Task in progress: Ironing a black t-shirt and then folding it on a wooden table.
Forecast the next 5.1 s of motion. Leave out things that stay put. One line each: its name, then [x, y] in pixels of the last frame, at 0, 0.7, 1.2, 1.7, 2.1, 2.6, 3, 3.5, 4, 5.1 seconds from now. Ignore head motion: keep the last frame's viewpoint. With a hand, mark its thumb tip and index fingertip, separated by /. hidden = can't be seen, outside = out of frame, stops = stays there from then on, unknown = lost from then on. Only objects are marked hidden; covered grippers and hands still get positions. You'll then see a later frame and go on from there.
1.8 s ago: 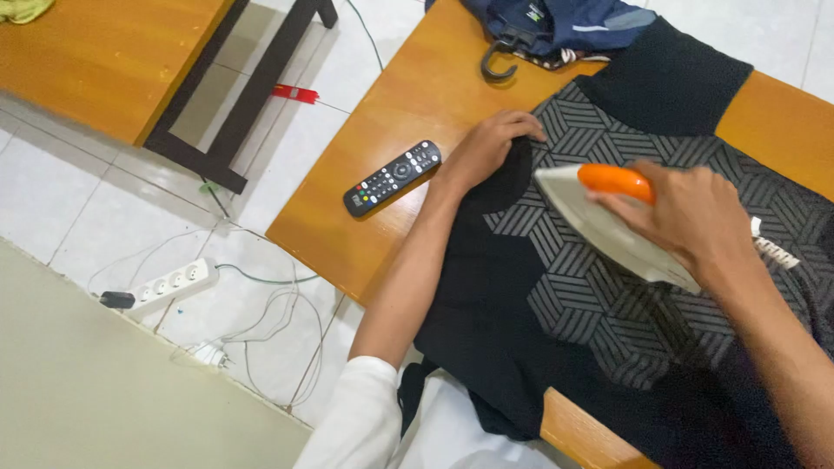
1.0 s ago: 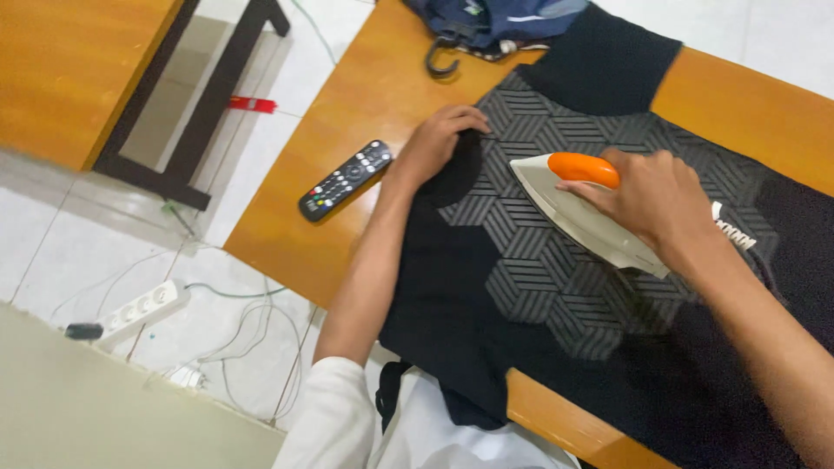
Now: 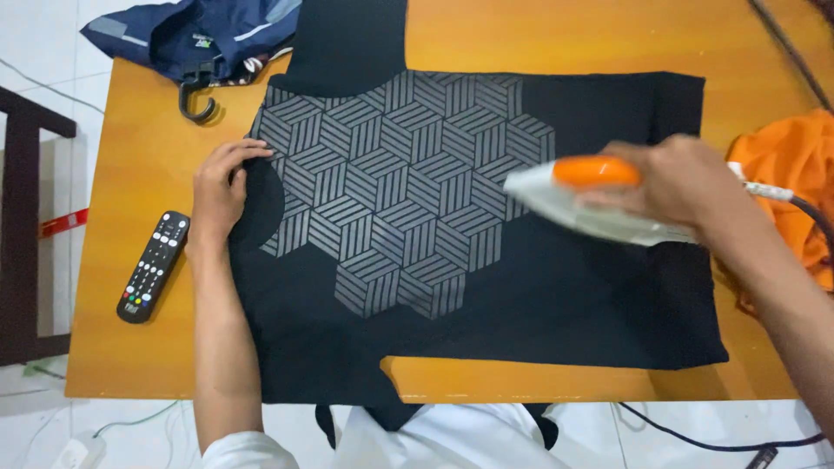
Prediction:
white iron with orange handle: [607, 198] [464, 157] [365, 171] [315, 203] [276, 217] [311, 249] [362, 223] [497, 211] [572, 233] [445, 174]
left hand: [236, 181]/[269, 156] [225, 182]/[251, 156] [209, 179]/[235, 163] [206, 176]/[232, 163] [210, 178]/[228, 162] [213, 180]/[234, 166] [209, 177]/[235, 163] [214, 180]/[240, 162] [220, 183]/[250, 160] [210, 184]/[230, 157]
right hand: [585, 206]/[607, 163] [428, 147]/[463, 111] [330, 172]/[357, 135] [285, 212]/[298, 169] [256, 226]/[266, 193] [294, 260]/[303, 223] [347, 232]/[357, 199] [484, 217]/[501, 185] [576, 243]/[576, 198] [412, 167]/[456, 134]

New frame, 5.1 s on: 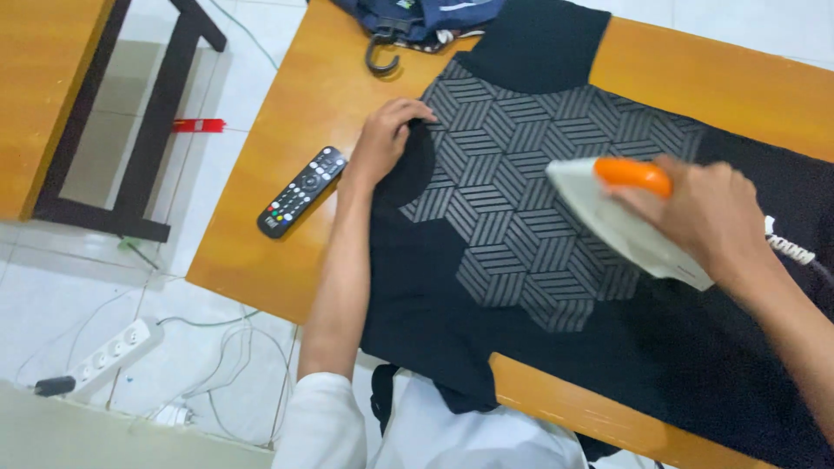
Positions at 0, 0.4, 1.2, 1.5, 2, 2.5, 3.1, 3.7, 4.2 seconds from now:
white iron with orange handle: [635, 214] [561, 203] [463, 201] [463, 182] [487, 199] [658, 240] [725, 321] [735, 321] [712, 268]
left hand: [400, 137]/[433, 120] [398, 126]/[428, 121] [395, 126]/[423, 119] [398, 127]/[424, 121] [399, 127]/[429, 119] [406, 125]/[438, 118] [411, 125]/[445, 118] [406, 125]/[442, 116] [415, 115]/[442, 114]
right hand: [609, 195]/[659, 179] [536, 200]/[573, 178] [438, 199]/[465, 175] [434, 182]/[462, 161] [463, 200]/[487, 173] [638, 228]/[668, 210] [710, 352]/[732, 298] [711, 348]/[749, 311] [694, 264]/[748, 247]

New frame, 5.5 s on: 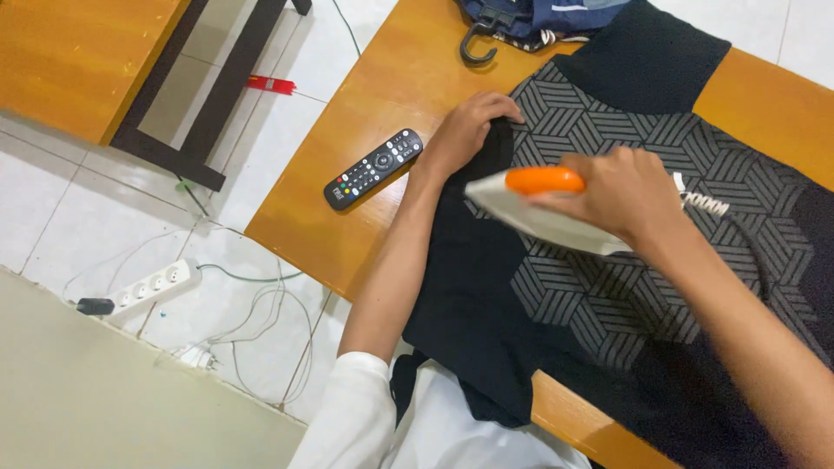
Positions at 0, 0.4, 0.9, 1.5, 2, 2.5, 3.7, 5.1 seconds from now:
white iron with orange handle: [553, 208] [544, 216] [553, 223] [583, 205] [586, 194] [581, 205] [814, 301] [521, 238]
left hand: [483, 123]/[519, 124] [484, 122]/[523, 121] [486, 126]/[523, 123] [489, 125]/[524, 124] [492, 121]/[529, 120] [491, 122]/[526, 125] [503, 126]/[537, 125] [515, 101]/[541, 91]
right hand: [528, 202]/[569, 182] [521, 218]/[554, 193] [531, 231]/[563, 202] [560, 203]/[587, 185] [567, 187]/[591, 172] [558, 204]/[586, 182] outside [520, 228]/[529, 215]

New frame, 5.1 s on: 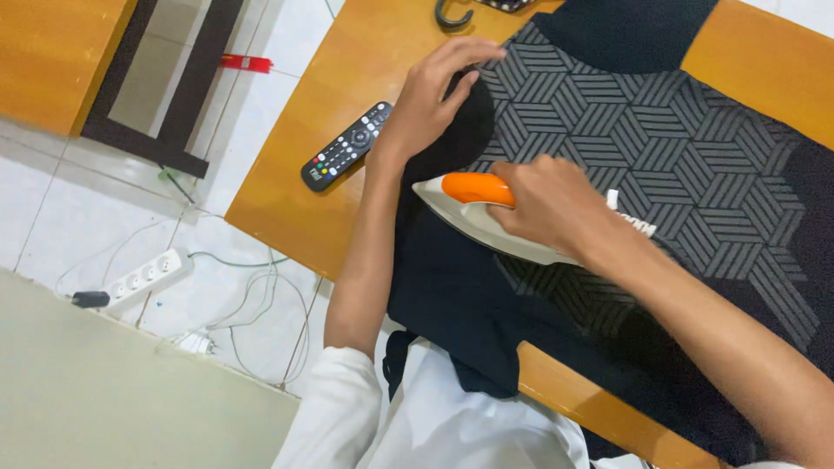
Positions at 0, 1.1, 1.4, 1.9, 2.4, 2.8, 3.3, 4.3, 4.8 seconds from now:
white iron with orange handle: [498, 215] [662, 295] [775, 380] [552, 272] [587, 292] [789, 415] [525, 267] [722, 362] [485, 228]
left hand: [479, 70]/[504, 57] [449, 253]/[447, 180] [447, 242]/[450, 178] [505, 100]/[516, 90] [494, 105]/[506, 94] [505, 103]/[518, 94] [488, 110]/[501, 102] [485, 106]/[494, 106] [486, 109]/[500, 89]
right hand: [496, 205]/[505, 191] [693, 296]/[699, 286] [810, 396]/[821, 382] [557, 277]/[562, 246] [607, 304]/[618, 297] [820, 435]/[833, 440] [537, 265]/[540, 264] [737, 369]/[760, 380] [489, 227]/[492, 212]

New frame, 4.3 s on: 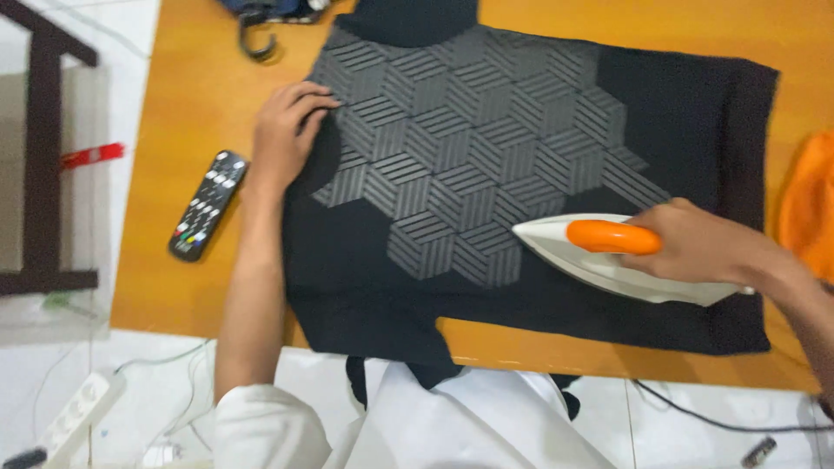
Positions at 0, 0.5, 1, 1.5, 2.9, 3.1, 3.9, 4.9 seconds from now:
white iron with orange handle: [620, 255] [374, 219] [624, 260] [583, 241] [600, 247] [512, 227] [433, 217] [424, 220]
left hand: [324, 107]/[334, 105] [322, 109]/[329, 87] [404, 203]/[421, 154] [375, 172]/[383, 132] [344, 156]/[328, 135] [340, 170]/[326, 136] [344, 162]/[333, 144] [335, 170]/[321, 160]
right hand: [625, 257]/[645, 258] [362, 217]/[363, 203] [636, 271]/[646, 270] [585, 246]/[596, 242] [609, 255]/[619, 246] [514, 235]/[523, 222] [700, 282]/[701, 274] [428, 235]/[429, 179]

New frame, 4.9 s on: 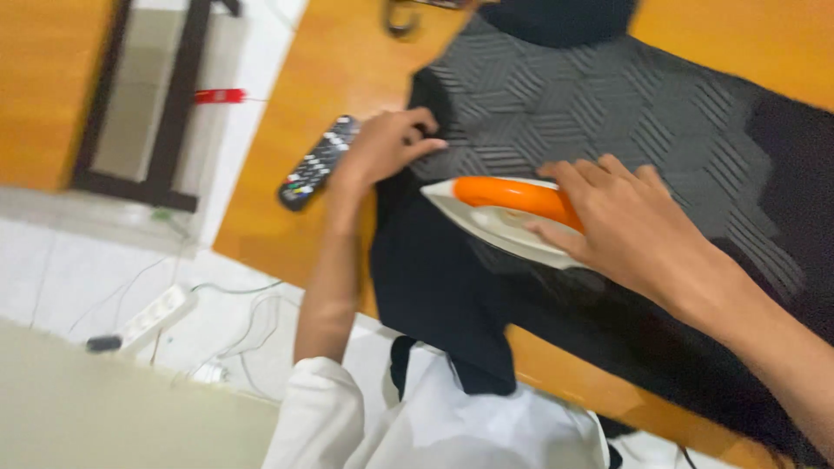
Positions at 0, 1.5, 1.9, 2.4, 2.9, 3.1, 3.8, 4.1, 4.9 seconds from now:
white iron with orange handle: [519, 216] [478, 236] [667, 284] [718, 316] [457, 214] [495, 224] [673, 282] [824, 335] [816, 311]
left hand: [444, 148]/[432, 135] [419, 151]/[418, 153] [421, 149]/[417, 141] [430, 150]/[423, 143] [424, 151]/[422, 148] [432, 156]/[431, 155] [424, 146]/[417, 143] [588, 326]/[628, 279] [739, 153]/[769, 100]
right hand: [533, 231]/[547, 175] [439, 238]/[459, 205] [651, 283]/[692, 259] [711, 317]/[751, 304] [418, 210]/[450, 184] [467, 222]/[504, 203] [659, 276]/[706, 274] [821, 313]/outside [818, 295]/outside

